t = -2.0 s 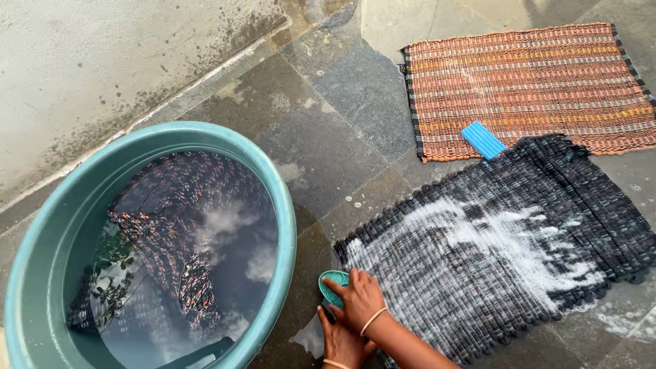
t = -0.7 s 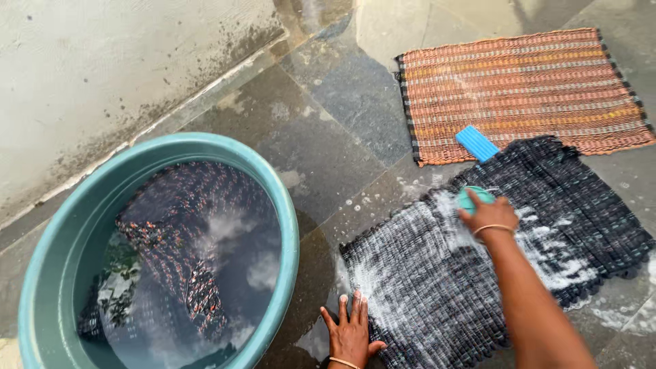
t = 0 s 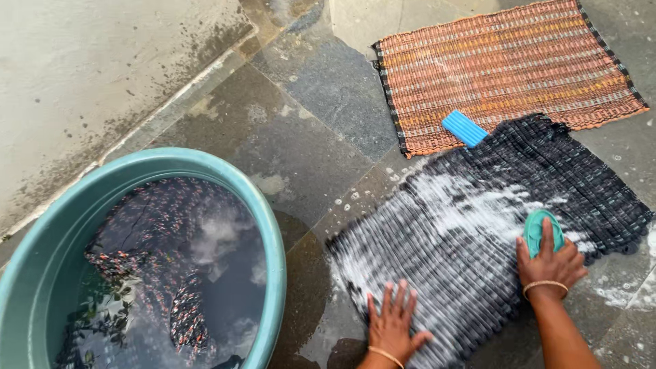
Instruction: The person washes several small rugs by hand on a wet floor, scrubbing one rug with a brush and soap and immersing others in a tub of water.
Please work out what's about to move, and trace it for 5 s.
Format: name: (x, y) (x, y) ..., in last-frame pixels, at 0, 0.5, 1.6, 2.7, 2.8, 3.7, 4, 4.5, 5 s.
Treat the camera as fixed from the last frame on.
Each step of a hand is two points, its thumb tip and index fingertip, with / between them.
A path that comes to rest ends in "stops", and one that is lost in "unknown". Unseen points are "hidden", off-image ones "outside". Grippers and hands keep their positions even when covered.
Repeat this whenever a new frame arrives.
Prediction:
teal oval scrub brush: (543, 233) (456, 245) (454, 259) (464, 249) (398, 278) (552, 241) (417, 280) (377, 285) (378, 272)
black and gray woven rug: (487, 238) (473, 213) (465, 225) (461, 222) (460, 222) (450, 229) (429, 257) stops
left hand: (432, 330)/(411, 287) (399, 303)/(380, 267) (381, 317)/(362, 278) (380, 316)/(360, 276) (380, 315)/(361, 274) (424, 280)/(399, 244) (396, 306)/(373, 269) (396, 315)/(368, 274) (397, 312)/(372, 273)
right hand: (517, 240)/(546, 226) (444, 261)/(456, 235) (442, 276)/(450, 254) (452, 264)/(460, 245) (403, 292)/(402, 271) (524, 248)/(547, 230) (425, 294)/(417, 263) (394, 286)/(386, 264) (386, 283)/(382, 257)

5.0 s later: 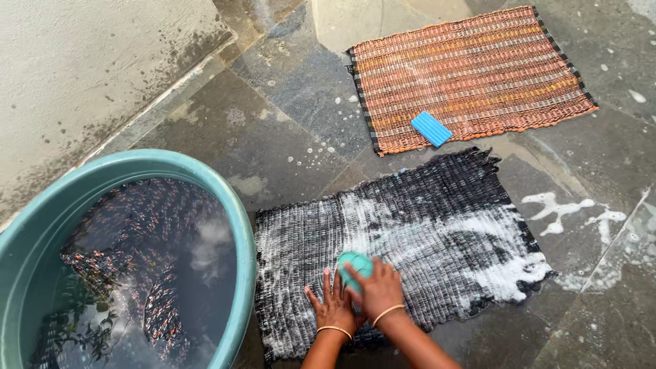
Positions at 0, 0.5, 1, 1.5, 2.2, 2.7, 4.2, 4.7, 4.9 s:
teal oval scrub brush: (356, 271) (392, 240) (497, 213) (403, 229) (339, 244) (322, 255) (484, 206) (481, 213) (513, 266)
black and gray woven rug: (398, 256) (403, 253) (398, 251) (405, 275) (402, 277) (406, 279) (388, 287) (394, 275) (394, 275)
left hand: (374, 309)/(350, 272) (376, 309)/(350, 270) (379, 289)/(354, 262) (367, 293)/(345, 255) (359, 298)/(332, 263) (360, 298)/(334, 261) (329, 279)/(327, 277) (318, 244)/(320, 238) (362, 210)/(359, 201)
right hand: (364, 282)/(359, 256) (388, 256)/(398, 234) (477, 223)/(490, 205) (398, 243)/(409, 226) (349, 254)/(344, 232) (331, 266)/(325, 244) (459, 217)/(476, 203) (456, 224)/(468, 204) (489, 261)/(522, 260)

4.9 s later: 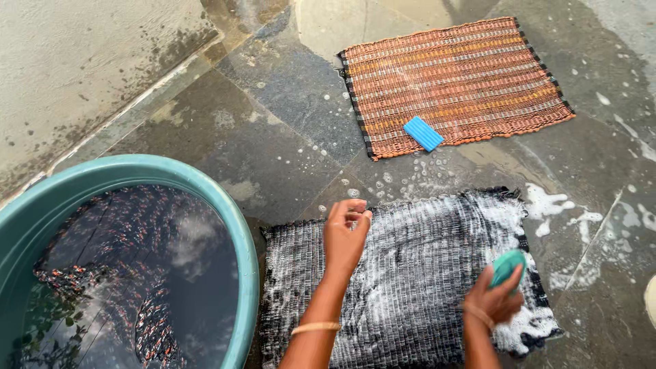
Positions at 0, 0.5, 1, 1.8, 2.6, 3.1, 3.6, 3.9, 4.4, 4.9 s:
teal oval scrub brush: (507, 271) (489, 204) (454, 231) (371, 266) (412, 235) (367, 253) (333, 277) (435, 205) (447, 197) (436, 198)
black and gray woven rug: (408, 285) (428, 260) (432, 276) (421, 288) (413, 294) (418, 290) (419, 285) (411, 286) (410, 290) (413, 292)
left hand: (365, 218)/(361, 209) (345, 297)/(344, 290) (372, 274)/(365, 248) (372, 356)/(349, 304) outside/(347, 315) outside/(348, 314) outside/(347, 315) (360, 367)/(351, 312) outside/(347, 317) (358, 366)/(349, 318)
right hand: (484, 266)/(515, 264) (471, 215)/(493, 195) (441, 241)/(457, 216) (372, 276)/(387, 259) (406, 256)/(405, 233) (368, 273)/(361, 250) (343, 289)/(336, 262) (414, 221)/(424, 201) (414, 211)/(422, 190) (411, 214)/(417, 193)

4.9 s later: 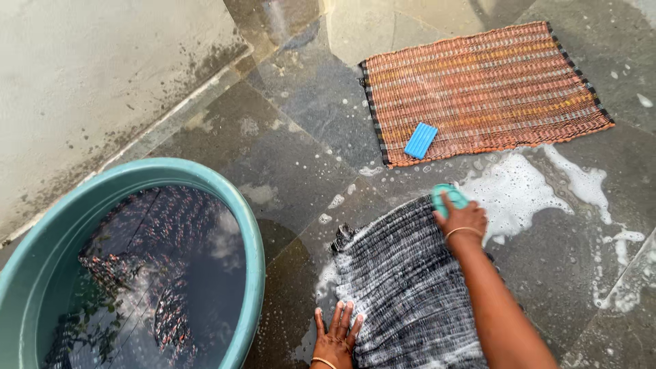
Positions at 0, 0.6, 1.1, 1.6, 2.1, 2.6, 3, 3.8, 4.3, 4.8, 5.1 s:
teal oval scrub brush: (450, 202) (464, 201) (420, 229) (384, 270) (363, 302) (363, 304) (470, 233) (342, 288) (366, 250) (534, 222) (540, 230)
left hand: (366, 364)/(360, 317) (362, 362)/(357, 313) (358, 360)/(357, 318) outside/(356, 318) outside/(353, 319) outside/(353, 319) outside/(355, 318) outside/(356, 315) outside/(356, 316) outside/(357, 313) (365, 290)/(344, 272)
right hand: (424, 216)/(431, 196) (437, 211)/(449, 190) (408, 249)/(409, 227) (381, 292)/(374, 268) (373, 313)/(365, 286) (366, 320)/(358, 293) (444, 250)/(453, 228) (346, 298)/(339, 271) (366, 265)/(365, 239) (509, 227)/(529, 211) (438, 240)/(438, 210)

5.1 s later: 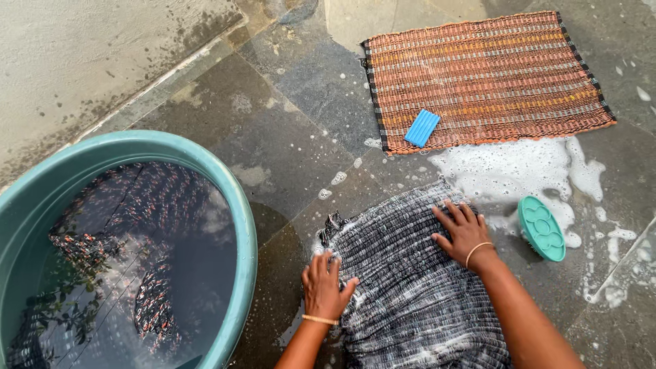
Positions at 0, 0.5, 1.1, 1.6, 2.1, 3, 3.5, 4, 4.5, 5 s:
teal oval scrub brush: (541, 229) (541, 229) (541, 229) (541, 229) (468, 259) (336, 314) (330, 317) (327, 288) (312, 248) (379, 283)
black and gray woven rug: (418, 282) (435, 341) (366, 223) (344, 179) (443, 199) (429, 211) (421, 210) (421, 218) (427, 218) (421, 217)
left hand: (362, 283)/(341, 264) (402, 354)/(399, 341) (342, 199)/(354, 172) (333, 229)/(317, 206) (366, 276)/(368, 252) (368, 353)/(344, 315) (364, 355)/(346, 321) (360, 353)/(358, 330) (370, 367)/(354, 330) (366, 367)/(346, 327)
right hand: (438, 234)/(440, 204) outside/(463, 317) (406, 243)/(431, 223) (401, 205)/(428, 178) (547, 214)/(573, 196) (350, 325)/(333, 302) (339, 332)/(319, 310) (338, 302)/(320, 285) (319, 267)/(307, 246) (385, 292)/(401, 275)

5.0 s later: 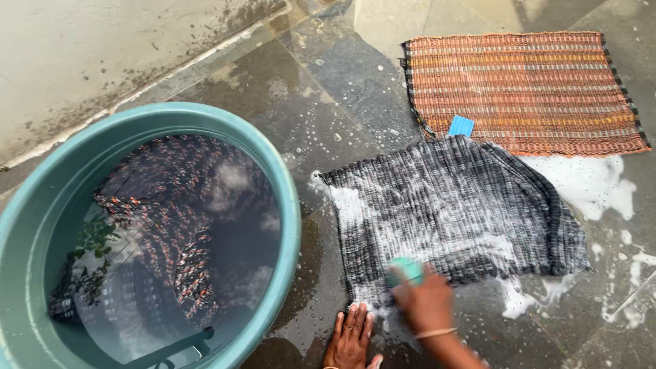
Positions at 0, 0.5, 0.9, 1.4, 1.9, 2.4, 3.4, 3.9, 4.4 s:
teal oval scrub brush: (406, 274) (437, 270) (531, 254) (529, 250) (518, 238) (465, 250) (524, 242) (473, 230) (394, 258)
black and gray woven rug: (451, 215) (454, 216) (454, 220) (453, 217) (453, 218) (453, 232) (456, 254) stops
left hand: (381, 353)/(366, 313) (381, 352)/(368, 312) (382, 352)/(370, 312) (379, 350)/(368, 313) (381, 350)/(369, 313) (388, 294)/(364, 258) (369, 353)/(335, 296) (363, 362)/(332, 302) (367, 365)/(335, 306)
right hand: (408, 284)/(424, 269) (429, 284)/(429, 261) (497, 260)/(503, 242) (492, 255)/(505, 239) (480, 245)/(503, 233) (445, 262)/(455, 242) (486, 244)/(496, 228) (445, 243)/(453, 225) (389, 274)/(384, 255)

